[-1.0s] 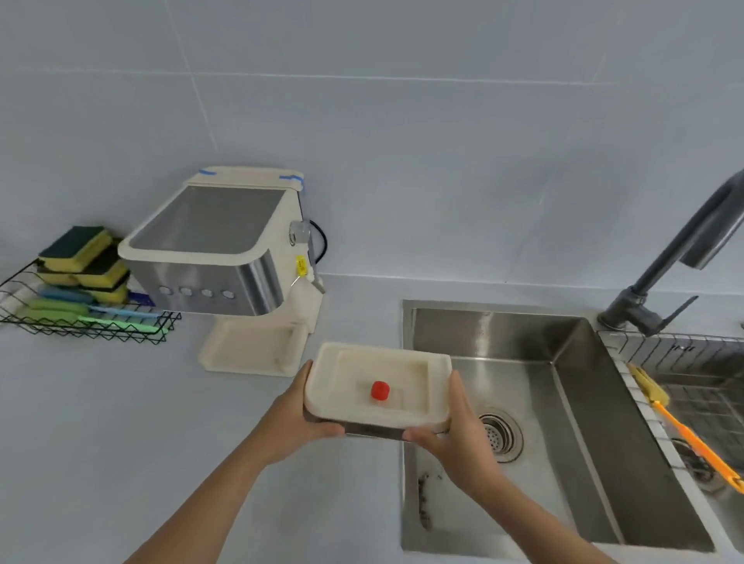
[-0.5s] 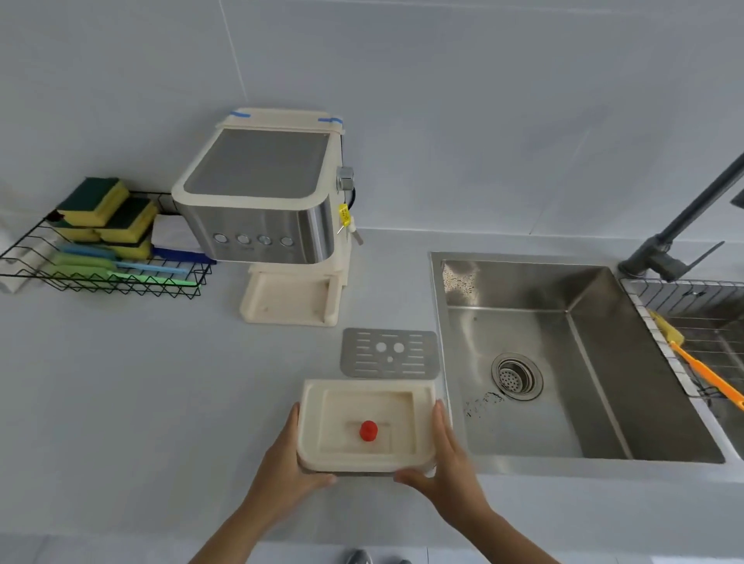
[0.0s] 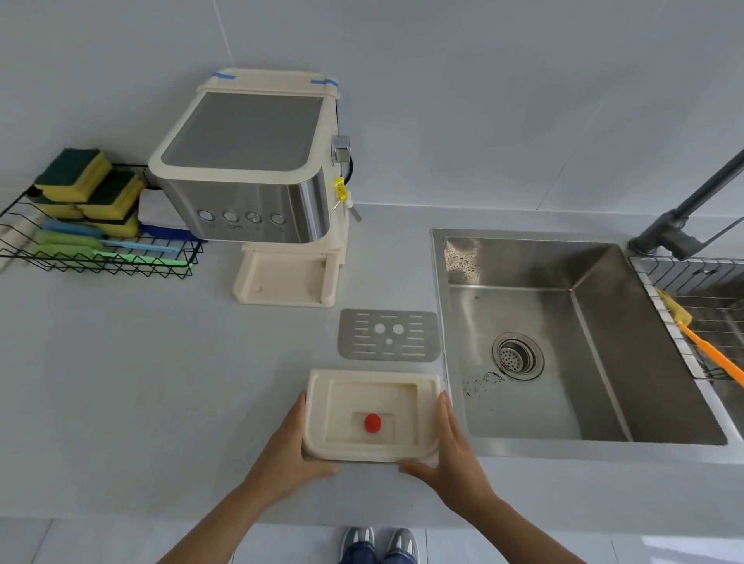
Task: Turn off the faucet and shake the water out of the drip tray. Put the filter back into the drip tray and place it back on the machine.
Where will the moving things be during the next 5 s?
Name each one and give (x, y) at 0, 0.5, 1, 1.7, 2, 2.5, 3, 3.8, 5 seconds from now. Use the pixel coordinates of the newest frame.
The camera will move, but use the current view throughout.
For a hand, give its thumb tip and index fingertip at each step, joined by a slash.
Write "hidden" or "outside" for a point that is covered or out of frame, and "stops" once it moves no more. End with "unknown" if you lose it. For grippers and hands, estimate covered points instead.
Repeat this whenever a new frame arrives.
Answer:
cream drip tray with red float: (372, 416) (372, 419) (372, 419) (372, 419) (372, 419) (372, 419) (372, 419) (373, 416) (285, 328)
slotted metal filter plate: (388, 335) (389, 332) (389, 334) (386, 331) (385, 336) (378, 406) (373, 412) (374, 416) (276, 320)
left hand: (342, 470)/(325, 389) (366, 345)/(361, 307) (368, 352)/(362, 308) (366, 352)/(358, 304) (365, 360)/(340, 297) (348, 421)/(328, 367) (342, 424)/(327, 370) (347, 464)/(334, 382) (252, 362)/(239, 294)
right hand: (396, 457)/(443, 383) (420, 347)/(427, 303) (419, 360)/(420, 311) (420, 347)/(417, 304) (418, 339)/(426, 305) (412, 404)/(417, 369) (402, 408)/(415, 372) (396, 470)/(419, 390) (305, 362)/(328, 300)

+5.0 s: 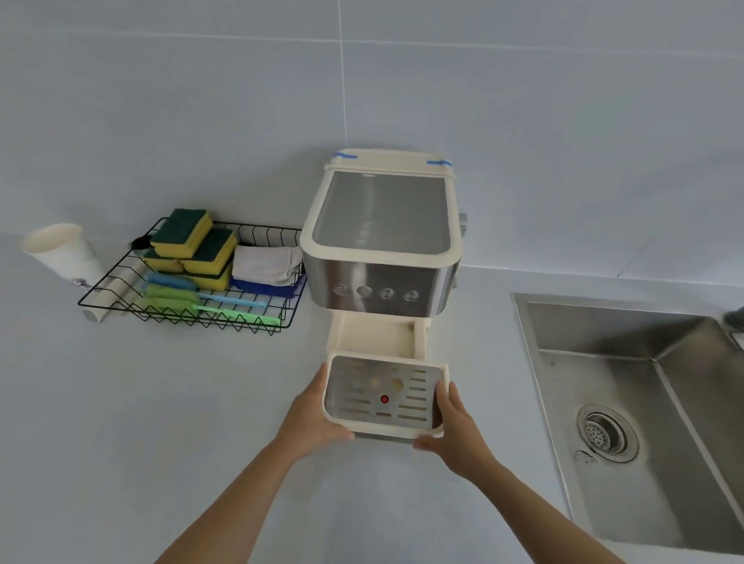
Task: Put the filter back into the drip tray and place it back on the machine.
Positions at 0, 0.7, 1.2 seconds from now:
cream drip tray with red float: (385, 397) (373, 368) (375, 353)
slotted metal filter plate: (385, 392) (371, 363) (374, 347)
left hand: (359, 435)/(342, 360) (344, 399)/(329, 335) (350, 375)/(338, 331)
right hand: (411, 438)/(430, 370) (395, 401)/(414, 346) (398, 379)/(409, 343)

